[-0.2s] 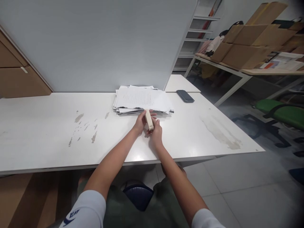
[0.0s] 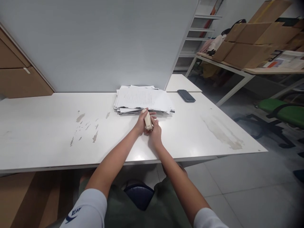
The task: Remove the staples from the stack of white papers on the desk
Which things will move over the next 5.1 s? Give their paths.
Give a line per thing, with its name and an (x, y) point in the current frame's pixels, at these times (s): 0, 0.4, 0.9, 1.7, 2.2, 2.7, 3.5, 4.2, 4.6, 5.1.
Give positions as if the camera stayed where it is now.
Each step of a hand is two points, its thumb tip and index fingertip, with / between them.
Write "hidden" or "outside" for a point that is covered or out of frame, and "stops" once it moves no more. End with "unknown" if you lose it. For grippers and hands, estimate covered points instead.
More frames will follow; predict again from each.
cream stapler: (148, 120) (151, 120) (149, 120) (148, 121) (143, 123) (141, 121) (130, 116) (135, 118) (139, 119) (140, 118)
left hand: (147, 110)/(148, 108) (153, 116)/(151, 108) (148, 113)/(153, 114) (148, 111)/(150, 115) (147, 112)/(144, 116) (141, 109)/(145, 110) (129, 106)/(130, 105) (132, 108)/(134, 110) unknown
right hand: (157, 119)/(147, 117) (155, 119)/(149, 120) (152, 120)/(148, 118) (151, 121)/(147, 117) (149, 109)/(147, 103) (147, 111)/(143, 107) (145, 114)/(137, 112) (147, 113)/(142, 112) (141, 118)/(145, 126) (141, 113)/(141, 120)

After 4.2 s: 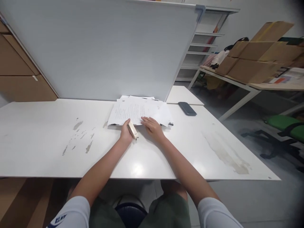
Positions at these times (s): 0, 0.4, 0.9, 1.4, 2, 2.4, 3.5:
cream stapler: (133, 130) (135, 132) (137, 131) (142, 127) (143, 126) (143, 128) (142, 129)
white sheet with printed paragraphs: (134, 113) (134, 113) (135, 113) (138, 112) (143, 111) (142, 112) (140, 113)
right hand: (145, 125)/(140, 124) (138, 130)/(142, 139) (138, 126)/(138, 132) (144, 123)/(138, 130) (145, 122)/(142, 133) stops

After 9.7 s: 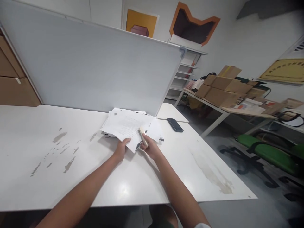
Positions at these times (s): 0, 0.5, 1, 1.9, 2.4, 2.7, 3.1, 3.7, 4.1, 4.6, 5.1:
cream stapler: (143, 137) (143, 135) (144, 134) (147, 136) (142, 139) (142, 139) (143, 139) (139, 142) (137, 145) (137, 144) (132, 144)
white sheet with printed paragraphs: (127, 127) (149, 121) (133, 116) (134, 118) (144, 124) (144, 124) (144, 124) (147, 126) (150, 129) stops
left hand: (130, 138)/(130, 137) (142, 160)/(143, 161) (144, 157)/(145, 158) (142, 146)/(141, 152) (132, 133)/(134, 140) (134, 134)/(133, 141) (131, 132)/(134, 140) (133, 133)/(134, 141) (129, 133)/(131, 148) (133, 133)/(131, 140) (124, 132)/(123, 135)
right hand: (142, 134)/(141, 139) (156, 134)/(158, 131) (143, 138)/(144, 135) (145, 131)/(145, 137) (141, 134)/(138, 142) (141, 135)/(138, 142) (141, 135)/(139, 141) (137, 137)/(135, 145) (134, 139)/(133, 150) (132, 140)/(135, 150) (129, 149)/(132, 151)

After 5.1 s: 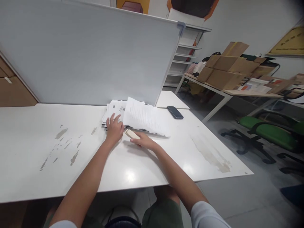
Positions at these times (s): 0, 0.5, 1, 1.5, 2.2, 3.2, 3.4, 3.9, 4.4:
cream stapler: (132, 135) (140, 128) (146, 125) (145, 129) outside outside outside outside outside
white sheet with QR code and round stamp: (119, 111) (124, 115) (123, 122) (122, 123) (94, 184) (126, 185) (130, 182) (128, 185) (127, 187)
left hand: (123, 124)/(123, 127) (125, 128)/(125, 125) (114, 133)/(114, 133) (103, 129)/(111, 125) (78, 208)/(92, 183) (128, 209)/(141, 198) (131, 215)/(144, 204) (129, 218)/(142, 205) (117, 204)/(129, 190)
right hand: (129, 140)/(133, 141) (136, 130)/(144, 120) (142, 126)/(146, 121) (141, 130)/(143, 125) (149, 219)/(145, 214) outside (146, 227)/outside (146, 227)/outside outside

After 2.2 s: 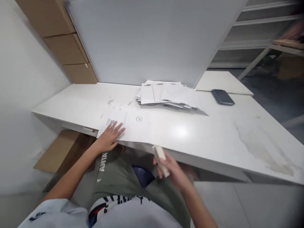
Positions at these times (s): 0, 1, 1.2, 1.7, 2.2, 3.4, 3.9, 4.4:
cream stapler: (161, 160) (153, 167) (156, 164) (156, 164) (154, 163) hidden hidden (171, 173)
white sheet with QR code and round stamp: (127, 125) (148, 132) (150, 131) (148, 132) (148, 131) (162, 78) (181, 85) (179, 88)
left hand: (118, 138)/(126, 129) (146, 151)/(157, 148) (148, 154)/(158, 152) (146, 155)/(157, 151) (139, 143)/(149, 138) (150, 81)/(153, 79) (173, 94)/(172, 92) (166, 97)/(167, 95)
right hand: (159, 152)/(157, 153) (154, 158)/(152, 163) (156, 157)/(154, 162) (156, 157)/(154, 164) (152, 159)/(152, 164) unknown

